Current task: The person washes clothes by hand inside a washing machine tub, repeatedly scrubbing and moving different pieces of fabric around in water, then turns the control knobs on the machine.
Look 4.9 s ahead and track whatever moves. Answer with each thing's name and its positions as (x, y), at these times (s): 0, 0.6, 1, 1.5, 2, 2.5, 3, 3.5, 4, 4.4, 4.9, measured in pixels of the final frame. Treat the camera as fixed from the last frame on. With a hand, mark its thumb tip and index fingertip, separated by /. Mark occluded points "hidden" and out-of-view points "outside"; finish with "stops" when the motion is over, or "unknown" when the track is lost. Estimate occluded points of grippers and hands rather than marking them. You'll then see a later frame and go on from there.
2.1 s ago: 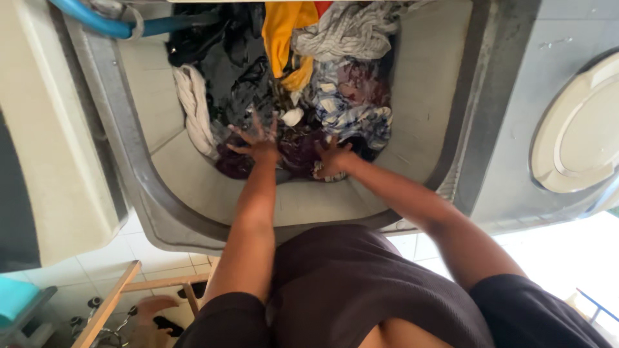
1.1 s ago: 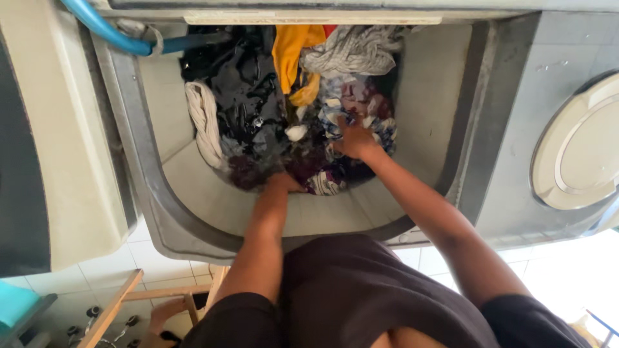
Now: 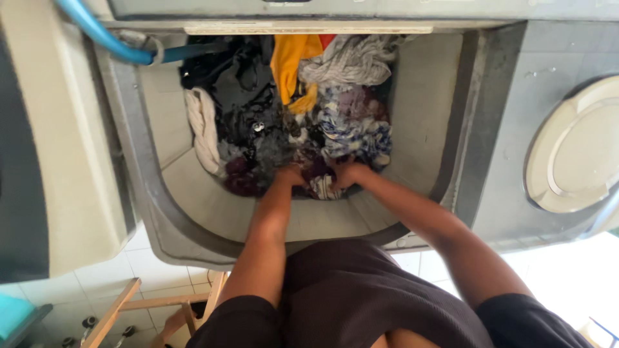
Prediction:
maroon garment with white print: (314, 174) (306, 173) (302, 177) (320, 173) (307, 180) (307, 174) (307, 174) (313, 170) (320, 176) (316, 176) (305, 172)
blue and white patterned cloth: (353, 135) (353, 135) (351, 126) (354, 128) (342, 129) (342, 129) (359, 116) (360, 120) (364, 122) (354, 132) (354, 132)
left hand: (308, 189)/(304, 168) (283, 167)/(255, 126) (274, 173)/(253, 134) (317, 189)/(310, 151) (312, 195)/(308, 176) (318, 147)/(318, 122) (300, 113)/(298, 73) (316, 166)/(312, 124) (311, 199)/(311, 171) (304, 188)/(310, 170) (268, 189)/(262, 139)
right hand: (331, 190)/(334, 160) (335, 189)/(338, 172) (321, 161)/(323, 133) (332, 150)/(338, 127) (343, 101)/(348, 75) (328, 102)/(337, 88) (319, 147)/(327, 110) (320, 140)/(322, 113) (323, 153)/(327, 125) (327, 184)/(329, 160) (333, 182)/(336, 162)

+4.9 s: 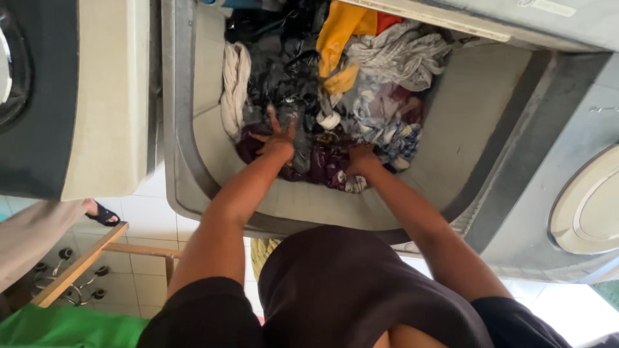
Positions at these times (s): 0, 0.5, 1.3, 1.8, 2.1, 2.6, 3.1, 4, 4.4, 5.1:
maroon garment with white print: (327, 159) (321, 161) (332, 161) (337, 160) (345, 157) (334, 157) (325, 164) (325, 161) (334, 166) (335, 162)
blue and white patterned cloth: (382, 128) (382, 128) (382, 128) (382, 128) (382, 128) (385, 125) (369, 115) (383, 127) (383, 127) (391, 131)
left hand: (289, 168)/(293, 116) (283, 159)/(283, 122) (313, 179)/(307, 164) (319, 171)/(319, 147) (331, 181)/(324, 153) (326, 188)/(319, 168) (310, 122)/(288, 107) (308, 135)/(281, 96) (329, 186)/(324, 160) (321, 173)/(316, 157)
right hand: (349, 176)/(355, 158) (319, 193)/(316, 165) (342, 165)/(346, 150) (355, 177)/(371, 172) (356, 180)/(369, 169) (360, 159)/(380, 131) (356, 153)/(375, 134) (336, 184)/(341, 144) (342, 176)/(344, 146) (353, 152)/(369, 120)

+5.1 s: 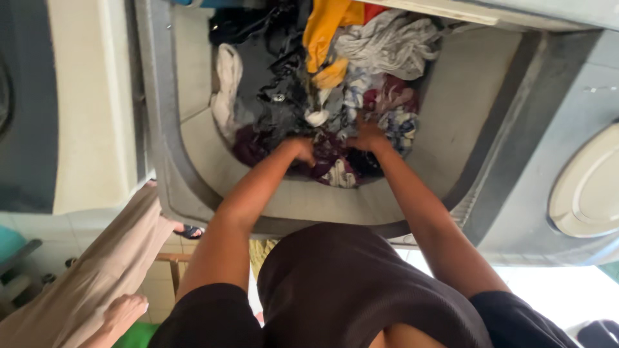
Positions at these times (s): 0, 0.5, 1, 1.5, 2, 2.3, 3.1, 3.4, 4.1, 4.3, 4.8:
blue and white patterned cloth: (382, 121) (378, 113) (367, 112) (367, 112) (376, 113) (380, 115) (380, 123) (380, 123) (380, 123) (380, 123) (373, 112)
light grey striped garment: (389, 45) (389, 45) (377, 38) (384, 40) (393, 42) stops
dark grey garment: (273, 85) (269, 82) (261, 79) (275, 77) stops
left hand: (313, 167)/(308, 150) (307, 115)/(301, 67) (297, 107)/(281, 76) (329, 171)/(334, 134) (318, 170)/(327, 136) (321, 159)/(314, 121) (306, 171)/(288, 146) (324, 182)/(312, 157) (321, 175)/(309, 160) (335, 151)/(323, 129) (308, 167)/(313, 122)
right hand: (344, 144)/(359, 111) (346, 138)/(360, 118) (365, 84)/(380, 52) (363, 76)/(373, 62) (329, 148)/(340, 110) (344, 144)/(349, 111) (341, 182)/(340, 177) (345, 179)/(346, 171) (346, 169)/(365, 170) (348, 171)/(366, 172) (359, 137)/(375, 121)

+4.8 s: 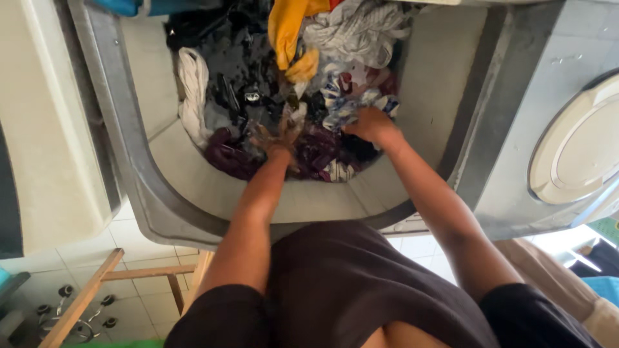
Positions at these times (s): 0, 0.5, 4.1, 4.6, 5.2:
maroon garment with white print: (315, 152) (313, 155) (313, 155) (331, 158) (376, 79)
blue and white patterned cloth: (356, 106) (344, 104) (489, 221) stops
yellow garment: (293, 33) (293, 33) (293, 33) (293, 33) (283, 179)
dark grey garment: (240, 82) (244, 89) (296, 167) (233, 129) (312, 155)
left hand: (297, 169)/(297, 123) (290, 138)/(288, 117) unknown
right hand: (345, 133)/(359, 115) (330, 132)/(346, 96) (416, 4)/outside (322, 132)/(325, 96) (345, 133)/(341, 106)

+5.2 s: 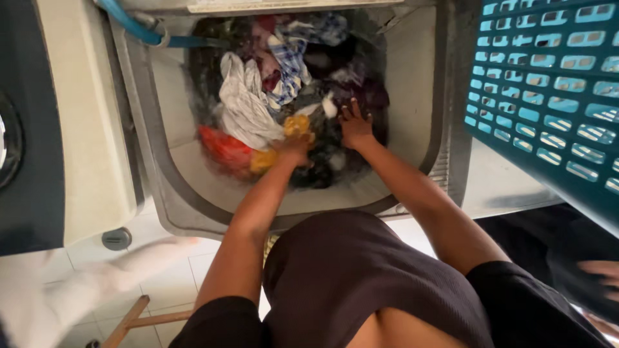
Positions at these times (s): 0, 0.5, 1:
maroon garment with white print: (366, 87) (327, 50) (327, 50)
light grey striped garment: (247, 104) (306, 146) (330, 125)
yellow garment: (280, 143) (322, 127) (322, 127)
left hand: (312, 164)/(311, 138) (296, 150)/(290, 120) (321, 152)/(314, 131)
right hand: (345, 138)/(339, 116) (325, 153)/(323, 130) (334, 164)/(341, 149)

